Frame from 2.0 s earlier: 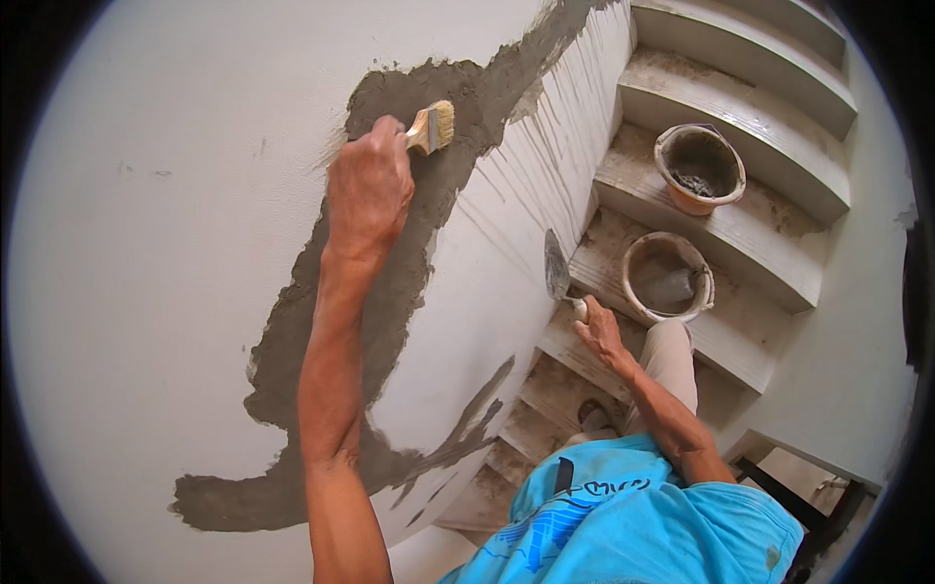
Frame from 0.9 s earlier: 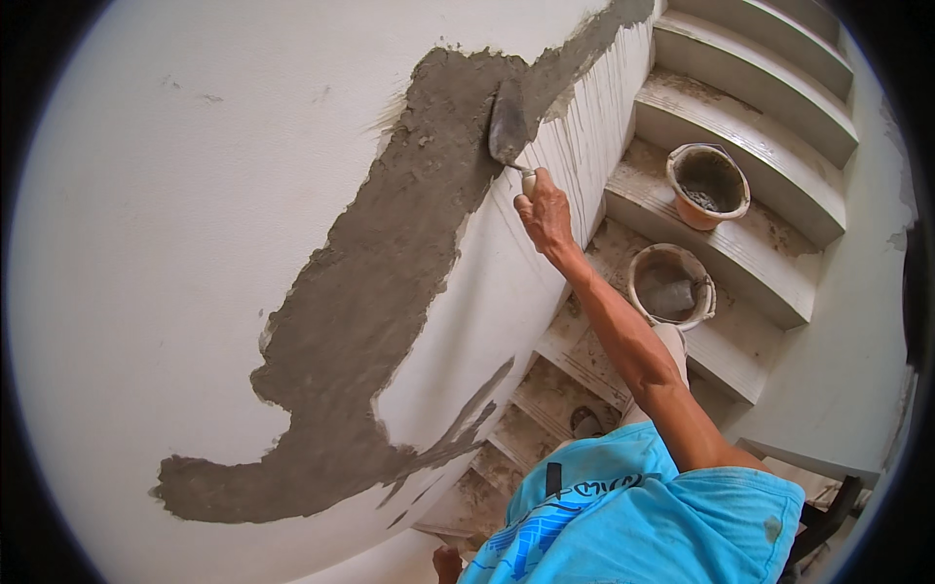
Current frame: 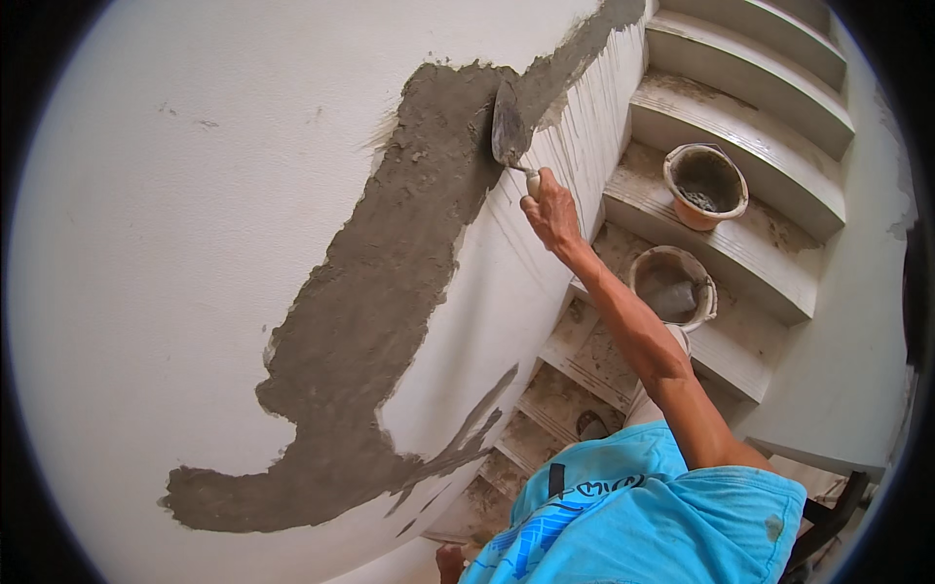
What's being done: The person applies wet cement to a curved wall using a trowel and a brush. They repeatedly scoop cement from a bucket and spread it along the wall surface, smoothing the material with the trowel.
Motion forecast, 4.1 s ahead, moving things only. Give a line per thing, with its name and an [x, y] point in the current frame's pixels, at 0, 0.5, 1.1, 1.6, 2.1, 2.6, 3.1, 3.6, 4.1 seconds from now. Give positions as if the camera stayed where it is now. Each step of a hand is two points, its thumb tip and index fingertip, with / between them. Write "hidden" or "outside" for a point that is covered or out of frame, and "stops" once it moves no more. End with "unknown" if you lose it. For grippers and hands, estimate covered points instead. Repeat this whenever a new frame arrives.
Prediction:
metal trowel with wooden handle: [508, 134] [487, 157] [491, 148] [500, 149] [509, 139] [506, 136] [501, 137] [496, 154] [525, 131]
left hand: [460, 546]/[463, 549] [466, 550]/[469, 554] [470, 552]/[474, 557] [472, 562]/[468, 559] [471, 553]/[468, 552] stops
right hand: [529, 199]/[539, 188] [531, 202]/[536, 193] [536, 186]/[542, 178] [548, 185]/[552, 177] [537, 193]/[545, 182] [531, 194]/[541, 185] [527, 193]/[537, 183] [521, 211]/[531, 201] [541, 189]/[551, 179]

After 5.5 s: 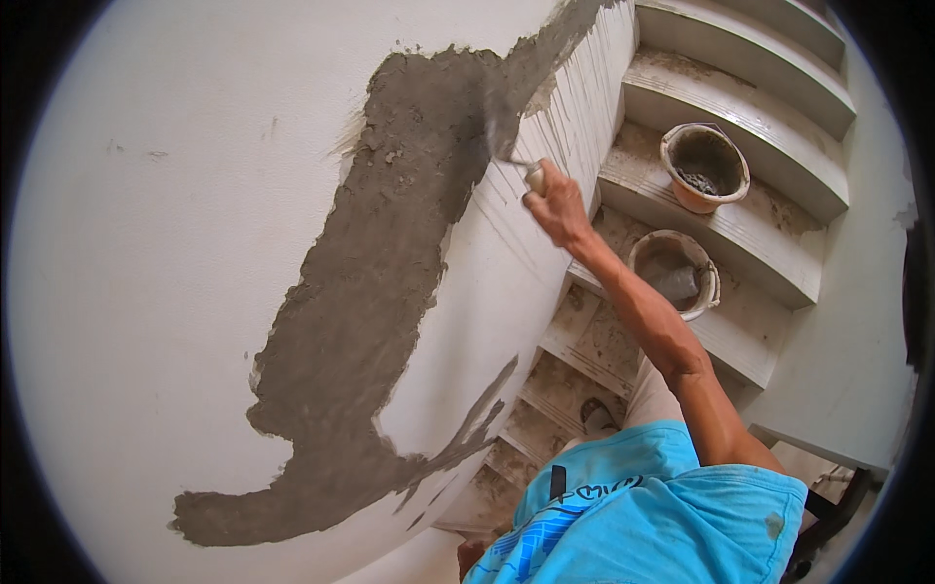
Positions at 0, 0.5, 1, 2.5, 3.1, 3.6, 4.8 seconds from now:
metal trowel with wooden handle: [503, 131] [470, 163] [448, 172] [437, 129] [448, 93] [527, 214] [411, 36]
paintbrush with wooden handle: hidden hidden hidden hidden [502, 504] [484, 448] [472, 417]
left hand: [489, 544]/[488, 547] [490, 544]/[490, 547] [491, 541]/[491, 545] [495, 532]/[497, 537] [482, 518]/[484, 522] [461, 474]/[467, 472] [447, 449]/[453, 442]
right hand: [532, 193]/[539, 184] [521, 212]/[526, 199] [514, 220]/[518, 208] [502, 186]/[507, 176] [513, 156]/[517, 147] [561, 276]/[564, 263] [504, 47]/[480, 29]

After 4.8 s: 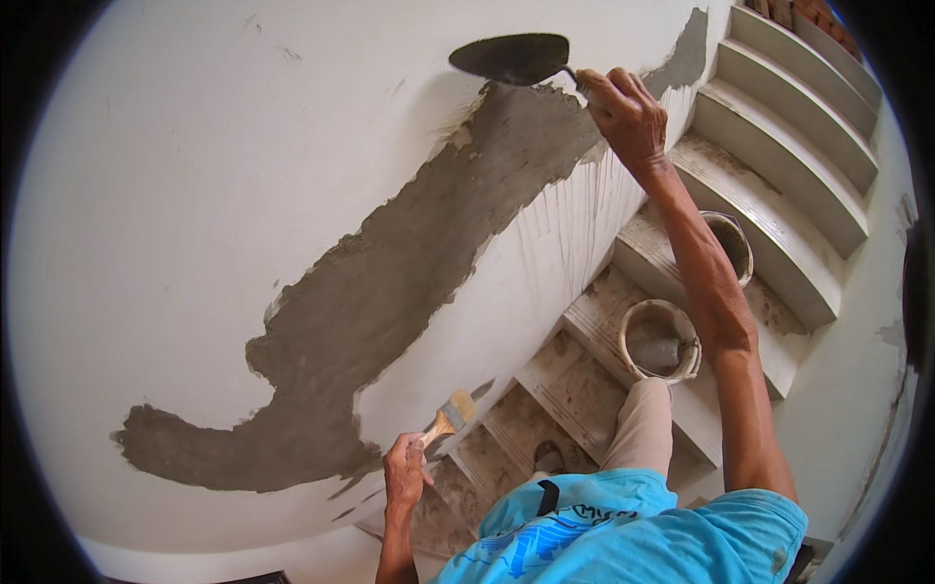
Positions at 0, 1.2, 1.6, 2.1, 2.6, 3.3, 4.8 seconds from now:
metal trowel with wooden handle: [523, 60] [691, 299] [719, 258] [713, 252] [706, 250] [716, 255] [493, 202]
paintbrush with wooden handle: [450, 418] [446, 514] [448, 511] [455, 515] [458, 516] [462, 509] [460, 532]
left hand: [419, 442]/[424, 437] [421, 517]/[424, 521] [422, 514]/[425, 520] [428, 520]/[431, 524] [430, 521]/[432, 526] [436, 512]/[438, 517] [442, 538]/[445, 539]
right hand: [593, 99]/[582, 77] [713, 335]/[702, 334] [742, 276]/[742, 273] [731, 261]/[731, 262] [725, 264]/[725, 265] [724, 299]/[719, 297] [526, 283]/[531, 233]

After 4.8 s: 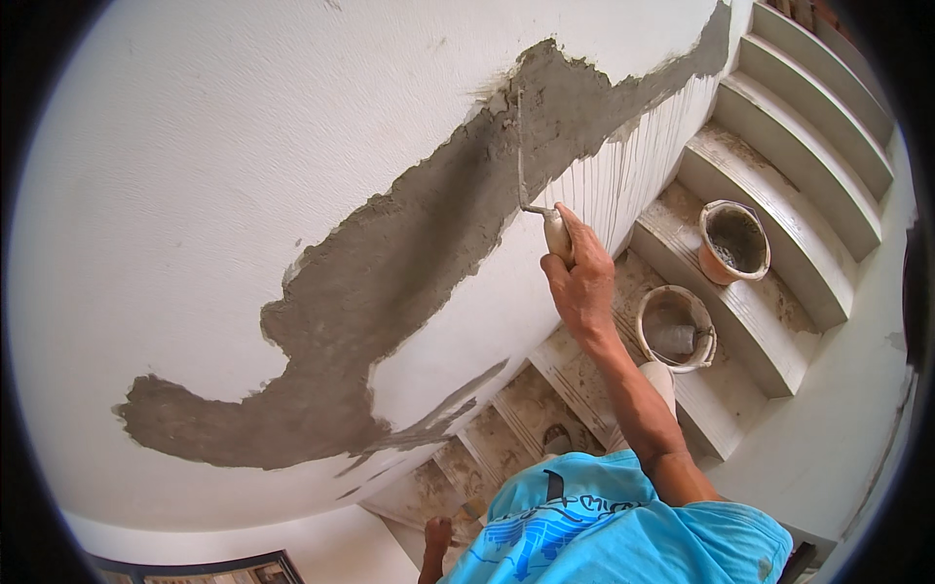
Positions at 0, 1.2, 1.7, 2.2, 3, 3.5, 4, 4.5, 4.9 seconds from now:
metal trowel with wooden handle: [524, 172] [503, 178] [506, 165] [511, 145] [481, 191] [468, 196] [450, 223] [421, 251] [427, 239]
right hand: [554, 255]/[562, 205] [535, 268]/[541, 214] [535, 252]/[539, 198] [539, 238]/[543, 183] [526, 274]/[524, 221] [516, 276]/[512, 223] [506, 292]/[497, 243] [492, 307]/[469, 268] [488, 304]/[469, 262]

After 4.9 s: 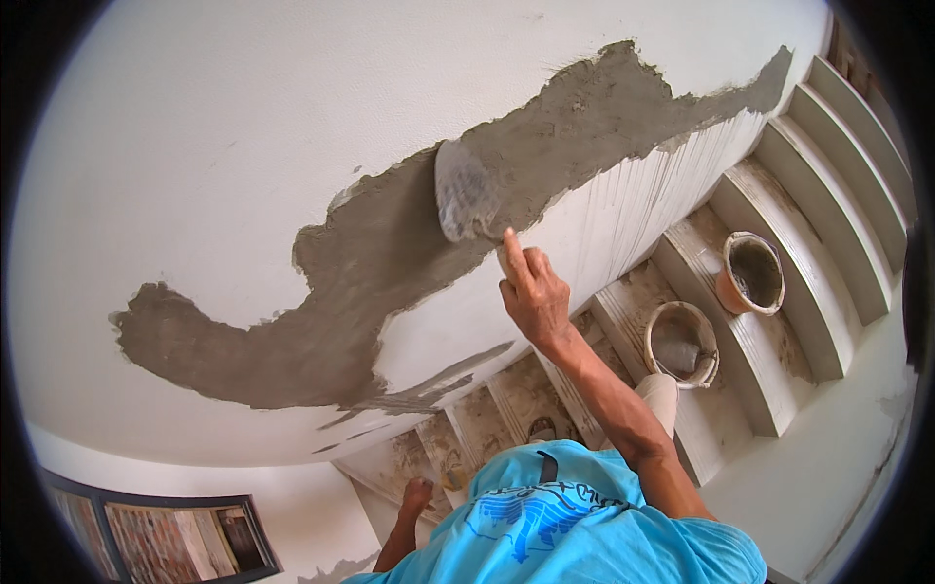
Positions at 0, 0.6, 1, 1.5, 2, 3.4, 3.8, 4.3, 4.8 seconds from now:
metal trowel with wooden handle: [469, 201] [434, 228] [412, 253] [485, 204] [526, 157] [561, 152] [552, 181] [528, 190] [522, 264]
right hand: [515, 277]/[507, 231] [502, 287]/[481, 245] [494, 300]/[465, 260] [535, 283]/[531, 232] [566, 239]/[573, 186] [564, 242]/[580, 195] [564, 266]/[577, 219] [555, 270]/[562, 223] [574, 324]/[573, 290]

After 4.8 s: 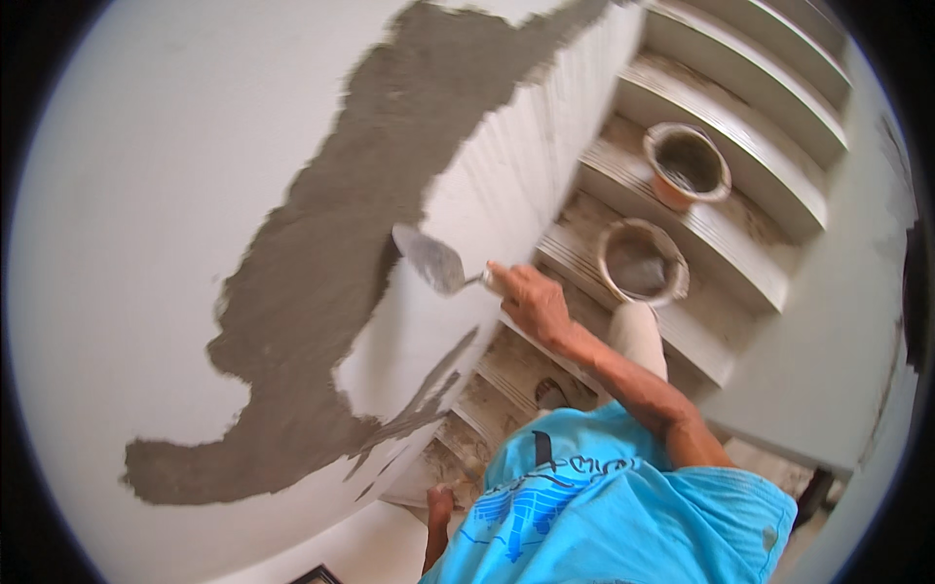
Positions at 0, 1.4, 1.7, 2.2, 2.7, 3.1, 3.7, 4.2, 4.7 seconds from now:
metal trowel with wooden handle: [435, 264] [696, 181] [691, 180] [688, 175] [689, 187] [684, 175] [619, 170] [470, 166] [427, 144]
paintbrush with wooden handle: [462, 495] [477, 463] [479, 459] [479, 458] [477, 456] [483, 456] [477, 456] [481, 486] [472, 504]
left hand: [450, 488]/[456, 487] [454, 473]/[458, 477] [454, 467]/[458, 471] [454, 467]/[458, 470] [453, 464]/[456, 467] [459, 465]/[462, 469] [458, 466]/[461, 468] [463, 486]/[468, 491] [458, 494]/[461, 496]
right hand: [513, 300]/[496, 268] [704, 170]/[703, 170] [701, 170]/[703, 172] [727, 186]/[721, 185] [705, 182]/[707, 182] [719, 192]/[719, 199] [641, 243]/[619, 223] [526, 250]/[512, 195] [486, 227]/[480, 175]

